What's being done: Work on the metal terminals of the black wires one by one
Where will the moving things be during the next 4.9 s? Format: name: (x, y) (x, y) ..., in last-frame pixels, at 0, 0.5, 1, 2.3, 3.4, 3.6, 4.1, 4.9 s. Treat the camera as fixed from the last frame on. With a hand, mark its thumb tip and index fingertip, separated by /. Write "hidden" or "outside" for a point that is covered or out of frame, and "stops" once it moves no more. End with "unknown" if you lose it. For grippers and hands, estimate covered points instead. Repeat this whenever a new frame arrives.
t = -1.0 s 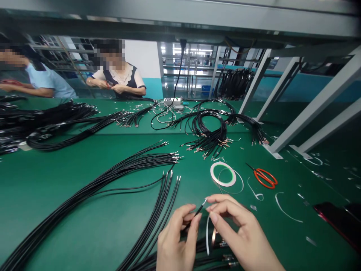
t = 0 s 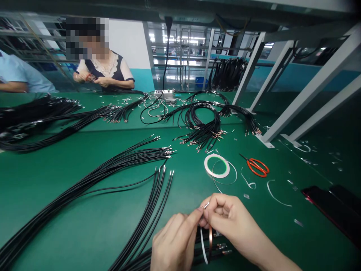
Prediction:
black wire with metal terminal: (203, 209) (203, 209) (202, 210) (203, 210) (194, 208) (194, 209) (196, 209) (188, 203)
copper foil tape strip with white backing: (208, 238) (208, 239) (210, 239) (211, 239) (201, 233) (199, 236) (196, 235) (194, 229)
left hand: (189, 223)/(201, 209) (191, 223)/(202, 207) (192, 221)/(201, 208) (192, 222)/(201, 208) (195, 212)/(199, 206) (198, 212)/(199, 209) (196, 208)/(196, 214) (192, 209)/(190, 198)
right hand: (202, 218)/(210, 221) (203, 216)/(210, 220) (202, 218)/(211, 223) (203, 218)/(209, 224) (198, 211)/(197, 219) (198, 212)/(197, 219) (198, 214)/(196, 218) (193, 209)/(192, 213)

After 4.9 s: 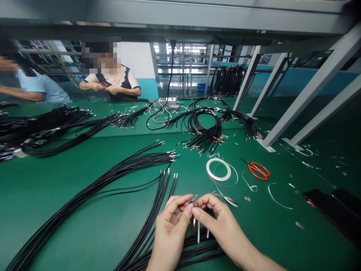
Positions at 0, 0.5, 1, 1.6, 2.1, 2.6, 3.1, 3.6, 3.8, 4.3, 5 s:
black wire with metal terminal: (191, 202) (193, 202) (195, 205) (195, 206) (194, 206) (194, 208) (196, 208) (196, 207) (196, 205) (198, 206) (197, 208)
copper foil tape strip with white backing: (197, 224) (198, 226) (198, 227) (196, 230) (197, 230) (196, 233) (203, 230) (212, 225) stops
left hand: (195, 207)/(194, 198) (195, 205)/(192, 204) (196, 204)/(196, 213) (197, 205)/(197, 217) (196, 204)/(196, 216) (195, 206)/(196, 221) (196, 208)/(199, 220) (197, 214)/(201, 210) (195, 213)/(201, 209) (197, 217)/(204, 208) (199, 211)/(200, 219)
right hand: (196, 206)/(196, 211) (201, 206)/(202, 219) (201, 208)/(201, 221) (201, 208)/(200, 221) (202, 208)/(201, 220) (201, 208)/(201, 220) (202, 203)/(204, 212) (206, 197)/(216, 209) (204, 198)/(215, 209) (201, 200)/(217, 208) (200, 203)/(215, 199)

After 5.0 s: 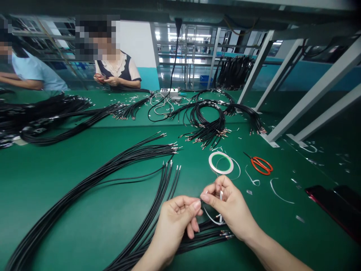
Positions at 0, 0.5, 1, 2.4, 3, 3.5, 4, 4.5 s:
black wire with metal terminal: (201, 199) (211, 227) (202, 233) (202, 233) (202, 233) (202, 233) (202, 233) hidden
black wire with metal terminal: (174, 190) (174, 190) (174, 190) (183, 192) (199, 198) (198, 196) (200, 197) (201, 201)
copper foil tape strip with white backing: (213, 216) (221, 189) (204, 194) (212, 194) (213, 207) (208, 205) (209, 207) (211, 214)
left hand: (202, 202)/(202, 209) (206, 226)/(209, 233) (208, 206)/(203, 197) (186, 199)/(185, 196) (198, 202)/(198, 209) (201, 201)/(200, 209) (201, 201)/(201, 211) (206, 204)/(206, 208)
right hand: (203, 194)/(219, 191) (221, 175)/(223, 172) (208, 200)/(204, 187) (213, 185)/(210, 184) (207, 185)/(209, 185) (204, 187)/(210, 186) (203, 188)/(208, 188) (200, 195)/(206, 193)

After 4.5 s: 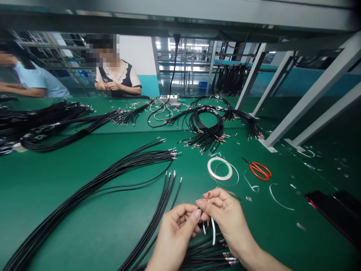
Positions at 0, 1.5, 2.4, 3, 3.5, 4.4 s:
copper foil tape strip with white backing: (210, 222) (215, 210) (219, 227) (220, 228) (218, 227) (206, 209)
left hand: (205, 211)/(205, 216) (195, 213)/(201, 204) (196, 215)/(203, 205) (196, 217)/(204, 204) (197, 216)/(206, 200) (200, 203)/(201, 206)
right hand: (199, 202)/(205, 200) (204, 207)/(202, 214) (204, 203)/(210, 216) (205, 202)/(211, 216) (205, 202)/(212, 215) (202, 207)/(200, 211)

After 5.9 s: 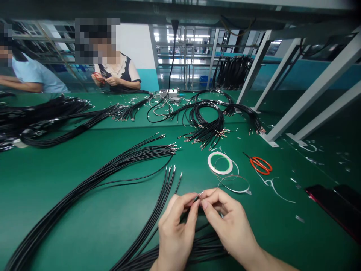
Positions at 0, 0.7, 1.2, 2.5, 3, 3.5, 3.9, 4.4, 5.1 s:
copper foil tape strip with white backing: (203, 199) (203, 199) (203, 200) (220, 208) (221, 208) (216, 204) (214, 203) (206, 196) (213, 200)
left hand: (197, 206)/(198, 196) (198, 202)/(200, 198) (201, 198)/(200, 201) (200, 197)/(198, 199) (199, 198)/(200, 205) (199, 197)/(201, 206) (199, 198)/(200, 210) (200, 200)/(203, 208) (197, 203)/(202, 198)
right hand: (204, 202)/(204, 211) (204, 200)/(205, 210) (203, 201)/(203, 210) (203, 199)/(201, 208) (202, 199)/(200, 206) (201, 199)/(200, 207) (202, 199)/(198, 206) (206, 185)/(205, 191) (208, 185)/(208, 184)

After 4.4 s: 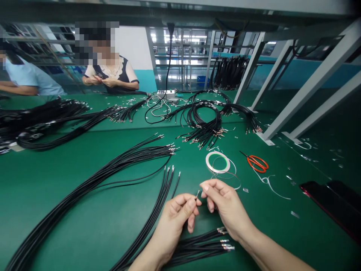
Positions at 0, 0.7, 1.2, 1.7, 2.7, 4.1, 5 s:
black wire with metal terminal: (196, 198) (194, 198) (196, 198) (196, 198) (195, 235) (195, 235) hidden
black wire with metal terminal: (175, 190) (175, 190) (175, 190) (175, 190) (175, 190) (174, 183) (195, 200)
copper foil tape strip with white backing: (204, 194) (211, 198) (213, 192) (213, 191) (204, 188) (200, 194) (209, 189)
left hand: (198, 199)/(201, 206) (195, 202)/(200, 197) (201, 201)/(199, 202) (199, 199)/(198, 205) (207, 217)/(209, 219) (183, 192)/(182, 183) (198, 200)/(196, 211)
right hand: (204, 184)/(203, 190) (206, 184)/(206, 183) (200, 192)/(206, 182) (201, 189)/(206, 179) (205, 186)/(200, 178) (199, 192)/(196, 197) (196, 196)/(203, 184)

